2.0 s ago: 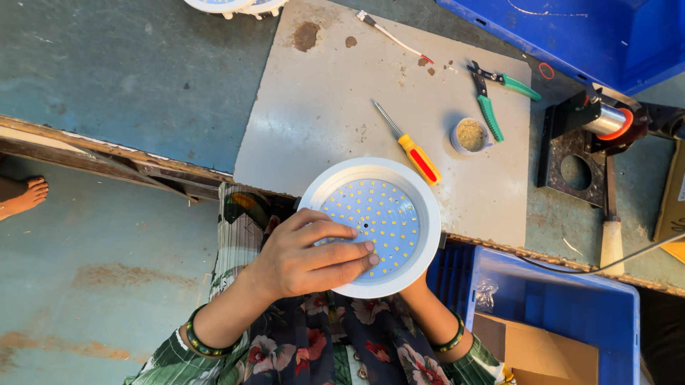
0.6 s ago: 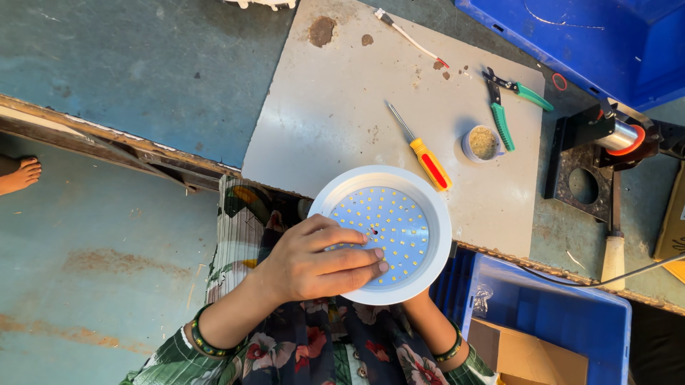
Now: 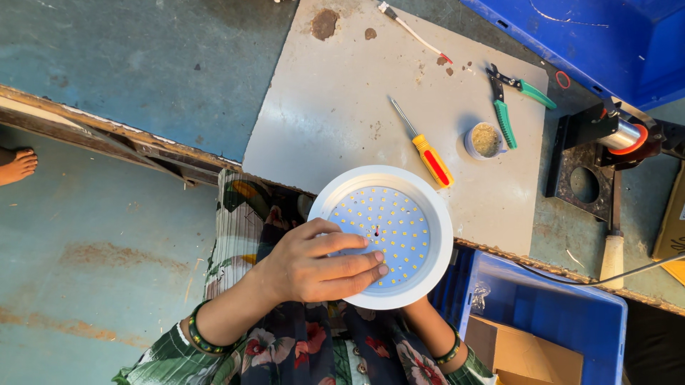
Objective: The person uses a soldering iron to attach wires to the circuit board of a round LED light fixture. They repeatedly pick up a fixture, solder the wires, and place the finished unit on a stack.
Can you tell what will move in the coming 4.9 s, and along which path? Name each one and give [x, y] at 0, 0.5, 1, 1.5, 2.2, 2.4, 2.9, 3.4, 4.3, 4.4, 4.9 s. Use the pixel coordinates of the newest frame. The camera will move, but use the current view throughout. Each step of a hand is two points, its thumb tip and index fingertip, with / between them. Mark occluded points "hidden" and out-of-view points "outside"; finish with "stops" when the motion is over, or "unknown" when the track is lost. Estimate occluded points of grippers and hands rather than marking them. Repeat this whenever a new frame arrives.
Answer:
round white LED light fixture: [381, 237] [384, 241] [384, 237] [384, 236] [380, 228] [377, 219] [358, 145] [357, 143] [349, 144] stops
left hand: [369, 271]/[376, 274] [377, 276]/[377, 279] [374, 273]/[378, 274] [372, 271]/[379, 272] [377, 262]/[387, 255] [373, 254]/[377, 247] [365, 198]/[369, 162] [347, 147]/[342, 134] [340, 149]/[336, 143] [342, 150]/[338, 145] [351, 150]/[348, 145]
right hand: [376, 258]/[381, 229] [374, 263]/[377, 236] [381, 254]/[381, 228] [382, 256]/[382, 232] [387, 241]/[385, 223] [385, 234]/[386, 214] [418, 206]/[430, 192] [364, 207]/[375, 187] [360, 209]/[368, 191] stops

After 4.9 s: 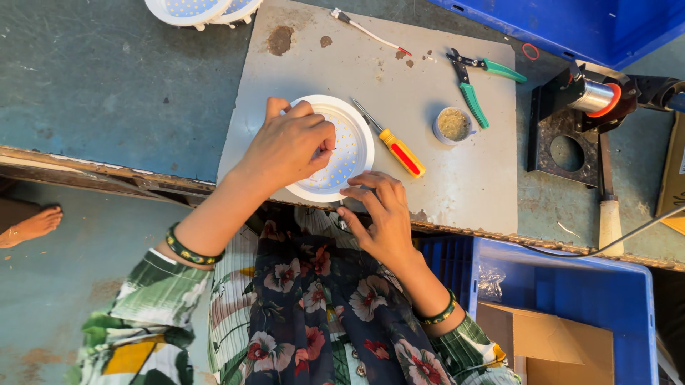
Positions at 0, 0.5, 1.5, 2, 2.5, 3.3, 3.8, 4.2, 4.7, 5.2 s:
round white LED light fixture: [322, 149] [330, 161] [322, 167] [315, 166] [327, 164] [331, 162] stops
blue soldering iron: [676, 102] [676, 102] [676, 102] outside [645, 121] [364, 151] [360, 151] [353, 150] [296, 153] [526, 197]
left hand: [327, 153]/[322, 149] [328, 166]/[322, 160] [320, 173]/[314, 170] [311, 173]/[311, 167] [321, 174]/[321, 168] [328, 170]/[325, 163] [331, 171]/[327, 163] [333, 172]/[329, 163] [332, 172]/[327, 163] [321, 167]/[325, 160]
right hand: [340, 209]/[344, 190] [391, 171]/[370, 164] [410, 184]/[415, 190] outside outside [410, 187]/[419, 162] [407, 185]/[420, 159] [404, 180]/[417, 158] [367, 194]/[384, 166] [590, 227]/[581, 197]

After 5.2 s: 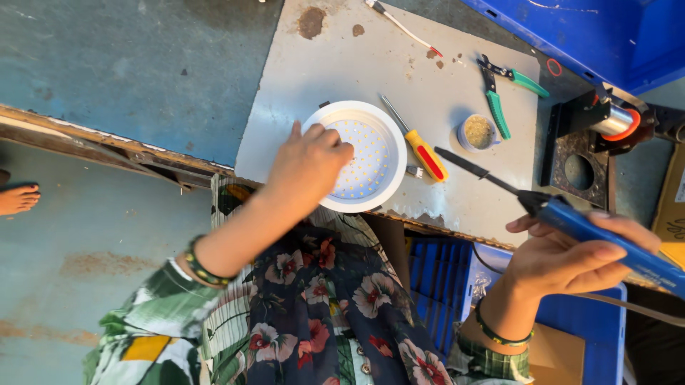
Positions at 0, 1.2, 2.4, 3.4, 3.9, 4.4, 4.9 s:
blue soldering iron: [573, 221] [617, 241] [604, 235] [600, 237] [596, 233] [586, 229] [546, 195]
left hand: [338, 162]/[343, 156] [319, 219]/[316, 202] [337, 153]/[343, 151] [356, 163]/[358, 157] [352, 157]/[354, 150] [357, 163]/[353, 158] [351, 162]/[350, 161]
right hand: [612, 251]/[600, 220] [662, 271]/[635, 240] [640, 267]/[615, 235] [641, 270]/[621, 237] [647, 266]/[628, 234] [628, 256]/[604, 227] [578, 214]/[558, 191]

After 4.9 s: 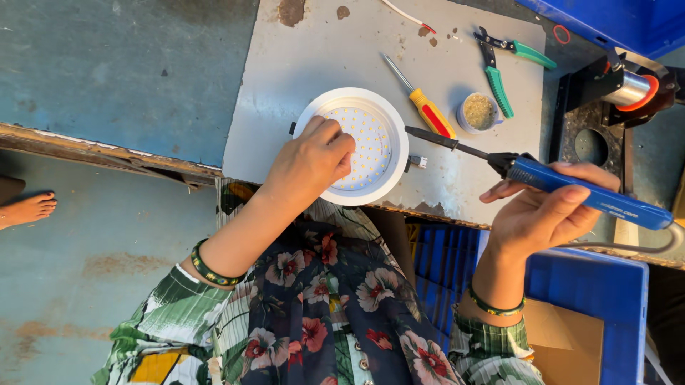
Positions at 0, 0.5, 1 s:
blue soldering iron: [546, 179] [486, 168] [460, 165]
right hand: [587, 196]/[565, 172] [491, 176]/[488, 152] [455, 169]/[453, 150]

